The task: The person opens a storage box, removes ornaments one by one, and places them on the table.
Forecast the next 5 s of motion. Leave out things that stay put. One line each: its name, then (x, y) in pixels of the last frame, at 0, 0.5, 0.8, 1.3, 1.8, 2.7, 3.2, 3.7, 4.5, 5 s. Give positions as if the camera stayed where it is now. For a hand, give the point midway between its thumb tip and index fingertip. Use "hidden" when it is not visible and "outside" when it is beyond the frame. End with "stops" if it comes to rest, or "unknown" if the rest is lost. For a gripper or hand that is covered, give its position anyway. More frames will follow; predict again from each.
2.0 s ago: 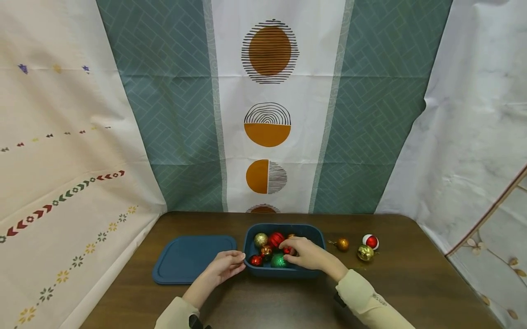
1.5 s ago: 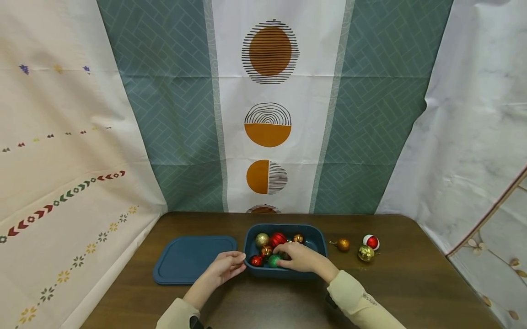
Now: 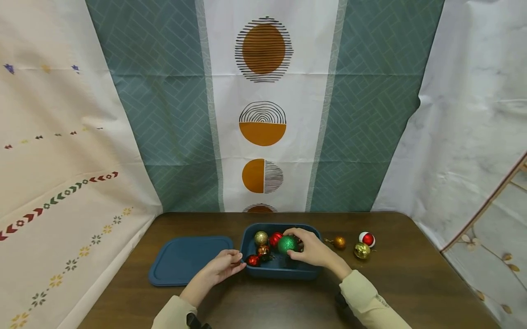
green glitter ball ornament: (287, 245) (300, 236) (310, 232) (331, 234) (344, 244) (348, 249) (354, 259) stops
right hand: (283, 244) (297, 236) (308, 232) (330, 233) (341, 244) (334, 244) (299, 252) (291, 251) (286, 255) (288, 255)

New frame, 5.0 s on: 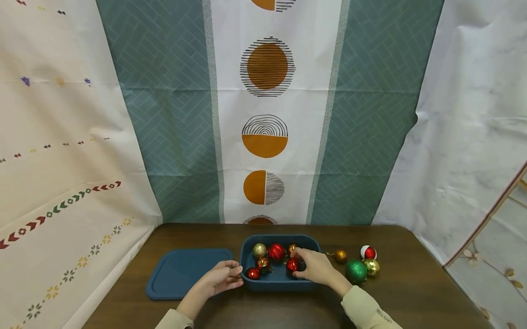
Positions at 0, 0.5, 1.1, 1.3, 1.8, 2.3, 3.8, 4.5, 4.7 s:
shiny red ball ornament: (292, 265) (295, 264) (300, 256) (305, 252) (318, 246) (335, 247) hidden (338, 261) (338, 261)
right hand: (289, 267) (289, 267) (293, 256) (297, 252) (311, 247) (328, 247) (303, 249) (287, 254) (288, 259)

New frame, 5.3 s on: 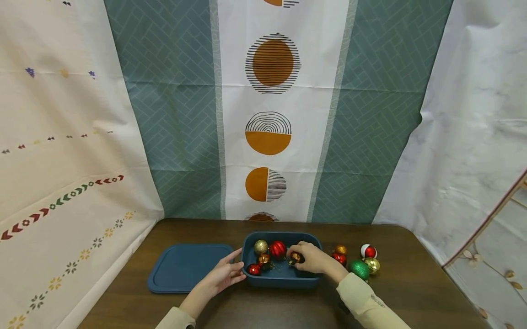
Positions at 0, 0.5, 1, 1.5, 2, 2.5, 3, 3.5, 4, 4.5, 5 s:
copper ribbed ornament: (296, 258) (300, 250) (306, 247) (321, 241) (345, 240) (348, 249) stops
right hand: (289, 262) (292, 253) (299, 248) (313, 243) (337, 240) (343, 251) (343, 252) (339, 250) (327, 247) (305, 246) (285, 250)

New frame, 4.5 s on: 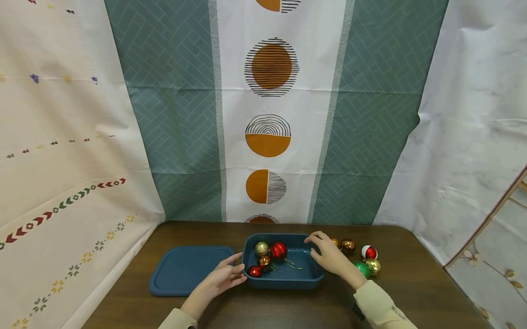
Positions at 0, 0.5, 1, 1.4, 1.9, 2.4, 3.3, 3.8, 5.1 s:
red ribbed ornament: (278, 250) (278, 250) (274, 252) (276, 252) (282, 262) (293, 252) (327, 236) (343, 244) (349, 260)
right hand: (305, 247) (285, 251) (272, 254) (272, 256) (276, 268) (282, 254) (317, 233) (338, 243) (317, 241)

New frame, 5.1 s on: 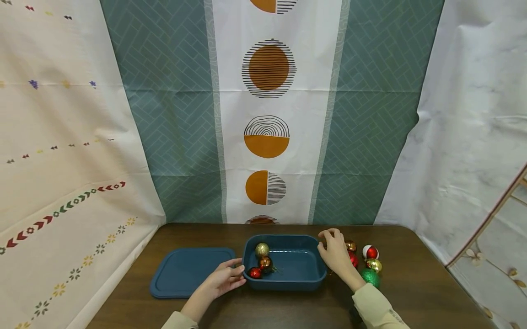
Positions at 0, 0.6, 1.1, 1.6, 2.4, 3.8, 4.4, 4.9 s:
copper ribbed ornament: (265, 263) (265, 263) (265, 263) (263, 263) (278, 266) (331, 249) (374, 264) (394, 282)
right hand: (317, 241) (295, 253) (272, 261) (261, 263) (270, 271) (323, 250) (368, 263) (389, 279)

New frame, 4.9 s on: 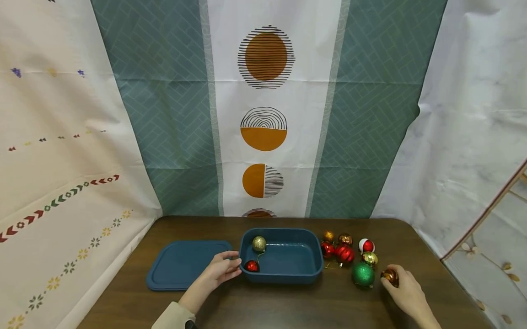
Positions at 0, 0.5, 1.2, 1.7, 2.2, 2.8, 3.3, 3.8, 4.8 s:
copper ribbed ornament: (390, 277) (392, 280) (388, 277) hidden hidden (403, 292) stops
right hand: (384, 273) (387, 279) (381, 269) (377, 264) (369, 261) (336, 256) (305, 252) (277, 254) (254, 247)

